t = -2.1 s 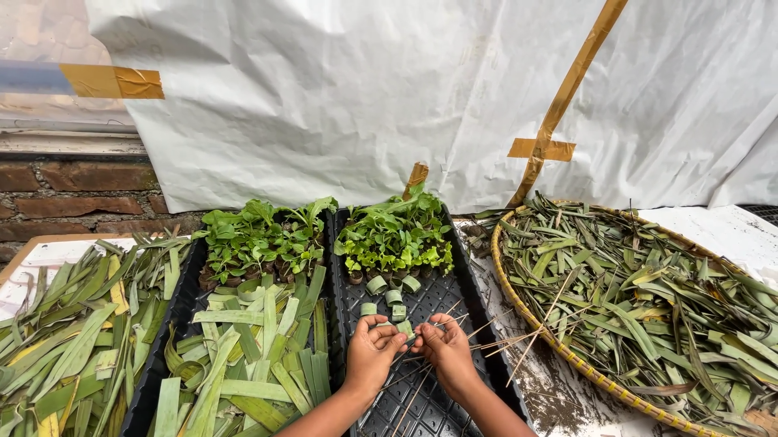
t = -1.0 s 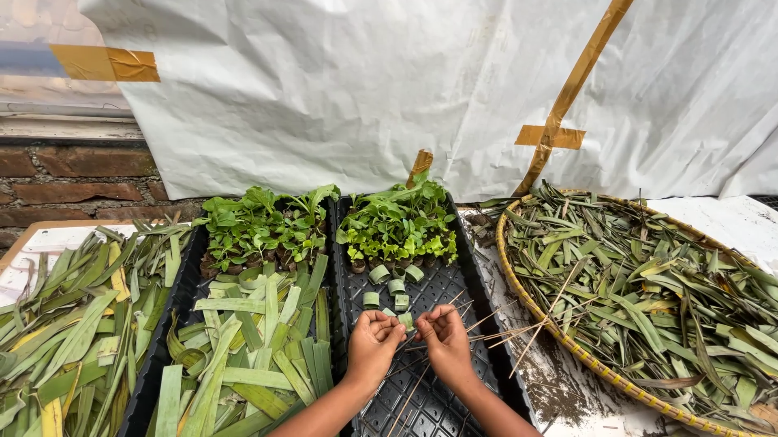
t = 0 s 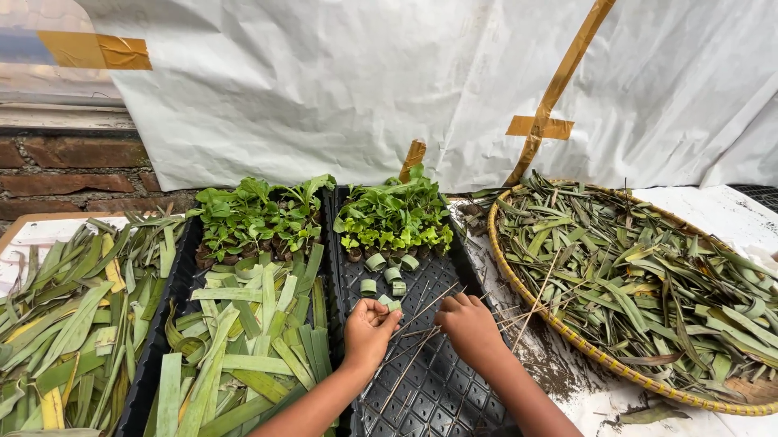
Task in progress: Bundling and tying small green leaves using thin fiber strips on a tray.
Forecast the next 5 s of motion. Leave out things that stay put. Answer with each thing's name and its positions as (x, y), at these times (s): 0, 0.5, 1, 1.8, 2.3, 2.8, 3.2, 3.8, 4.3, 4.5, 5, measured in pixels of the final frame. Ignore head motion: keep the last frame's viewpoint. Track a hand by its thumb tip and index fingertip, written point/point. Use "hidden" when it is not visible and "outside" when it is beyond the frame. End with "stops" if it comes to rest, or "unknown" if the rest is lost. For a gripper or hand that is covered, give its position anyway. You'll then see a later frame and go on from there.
rolled green leaf ring: (394, 306) (393, 306) (394, 304) (391, 304) (397, 305) (404, 306) (415, 318) (421, 333) (424, 336) (423, 334) (417, 325)
thin fiber strip: (435, 329) (448, 320) (453, 313) (448, 294) (471, 319) (471, 328) (384, 272) (368, 266) (366, 275) (370, 270) (437, 289)
left hand: (397, 314)/(385, 313) (398, 314)/(385, 316) (397, 311)/(385, 311) (396, 311)/(383, 306) (400, 315)/(383, 310) (403, 314)/(390, 310) (413, 322)/(405, 311) (418, 330)/(414, 318) (422, 337)/(420, 322) (422, 337)/(416, 319) (416, 328)/(403, 312)
right hand: (455, 326)/(440, 326) (418, 343)/(415, 345) (461, 274)/(450, 274) (402, 320)/(399, 317) (412, 318)/(419, 314) (421, 315)/(421, 313) (419, 327)/(412, 315) (427, 339)/(415, 326) (429, 340)/(416, 328) (433, 335)/(416, 326) (432, 316)/(431, 323)

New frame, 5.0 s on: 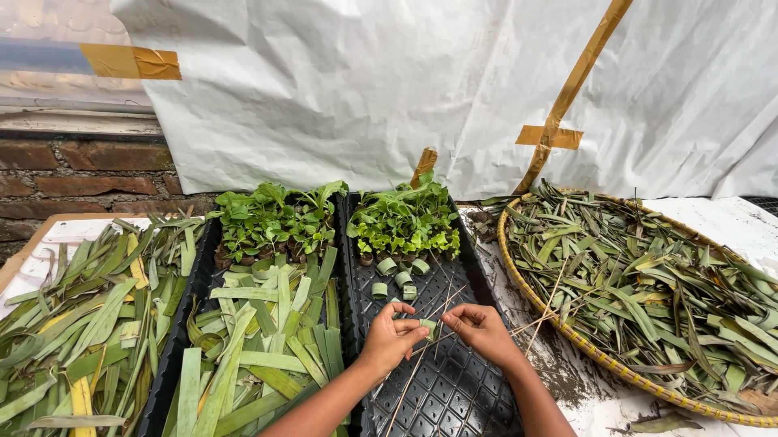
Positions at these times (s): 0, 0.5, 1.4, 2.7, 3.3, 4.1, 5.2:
rolled green leaf ring: (428, 328) (434, 345) (437, 343) (415, 314) stops
thin fiber strip: (447, 293) (395, 269) (404, 263) (475, 334) (476, 336) (475, 313) (478, 314)
left hand: (427, 330)/(413, 315) (431, 341)/(430, 325) (435, 351)/(429, 314) (416, 323)/(402, 308) (416, 322)/(400, 308) (417, 322)/(403, 309) (412, 317)/(397, 310)
right hand: (443, 318)/(441, 326) (439, 351)/(429, 340) (442, 344)/(428, 334) (425, 326)/(424, 321) (423, 325)/(424, 325) (425, 323)/(425, 321) (428, 318)/(426, 319)

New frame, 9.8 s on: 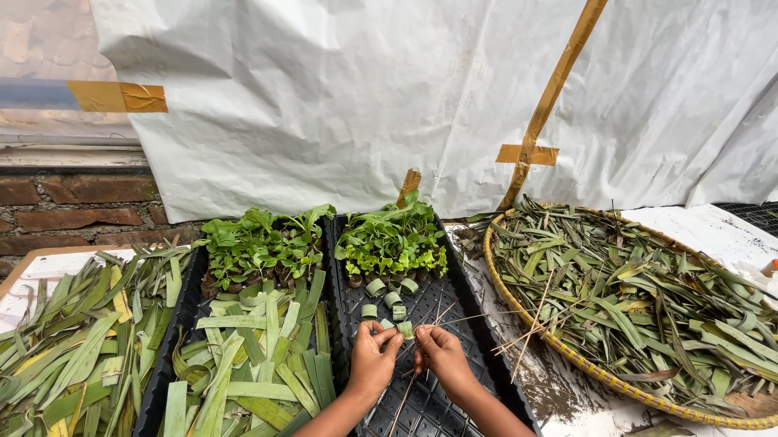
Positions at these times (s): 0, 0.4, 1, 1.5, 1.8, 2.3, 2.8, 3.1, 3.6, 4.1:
left hand: (400, 337)/(384, 332) (401, 336)/(383, 333) (403, 338)/(387, 329) (407, 340)/(391, 329) (409, 341)/(399, 327) (406, 338)/(400, 326) (408, 339)/(400, 325) (408, 340)/(397, 320) (404, 338)/(383, 317) (407, 342)/(390, 317)

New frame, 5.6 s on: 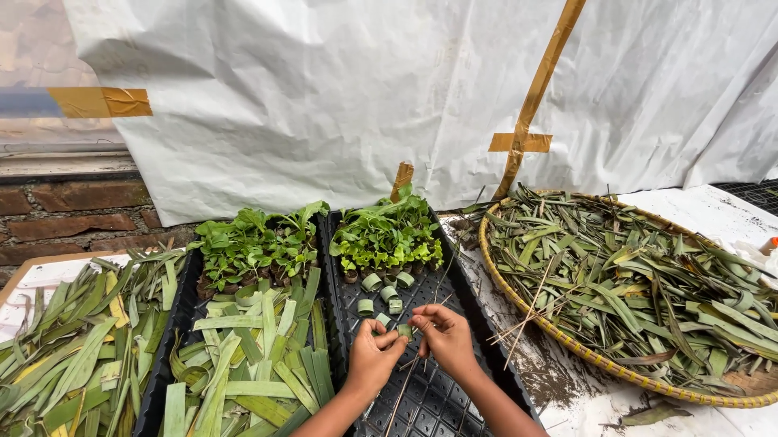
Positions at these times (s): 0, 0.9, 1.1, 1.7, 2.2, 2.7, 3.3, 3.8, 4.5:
rolled green leaf ring: (405, 330) (402, 333) (397, 332) (401, 323) (407, 324) (406, 325) (420, 281) stops
thin fiber strip: (453, 259) (463, 314) (460, 313) (421, 273) (388, 259) (445, 297) (433, 265) (362, 252) (372, 268)
left hand: (404, 340)/(382, 337) (400, 330)/(384, 325) (396, 326)/(381, 324) (402, 331)/(391, 322) (406, 336)/(394, 316) (407, 338)/(392, 321) (411, 374)/(402, 347) (398, 356)/(404, 351) (307, 349)/(300, 325)
right hand: (414, 318)/(413, 318) (421, 322)/(422, 325) (432, 313)/(434, 319) (415, 325)/(412, 320) (415, 328)/(410, 325) (411, 333)/(407, 329) (444, 284)/(438, 306) (374, 323)/(398, 311) (387, 322)/(401, 314)

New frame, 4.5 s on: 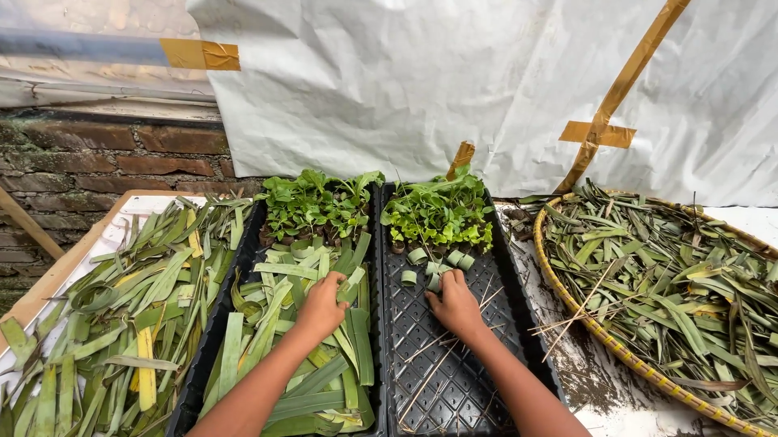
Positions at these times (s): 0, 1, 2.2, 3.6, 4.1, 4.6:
thin fiber strip: (419, 243) hidden (403, 256) (394, 265) hidden hidden
flat green leaf strip: (351, 280) (355, 281) (424, 298) (428, 285) (436, 278) (436, 279)
left hand: (349, 307)/(346, 284) (359, 299)/(355, 276) (423, 296)/(422, 272) (423, 279)/(430, 279) (425, 285)/(419, 277) (432, 292)/(421, 273)
right hand: (427, 297)/(443, 292) (428, 289)/(444, 295) (429, 290)/(457, 305) (439, 295)/(444, 310) (440, 288)/(468, 303) (440, 291)/(471, 303)

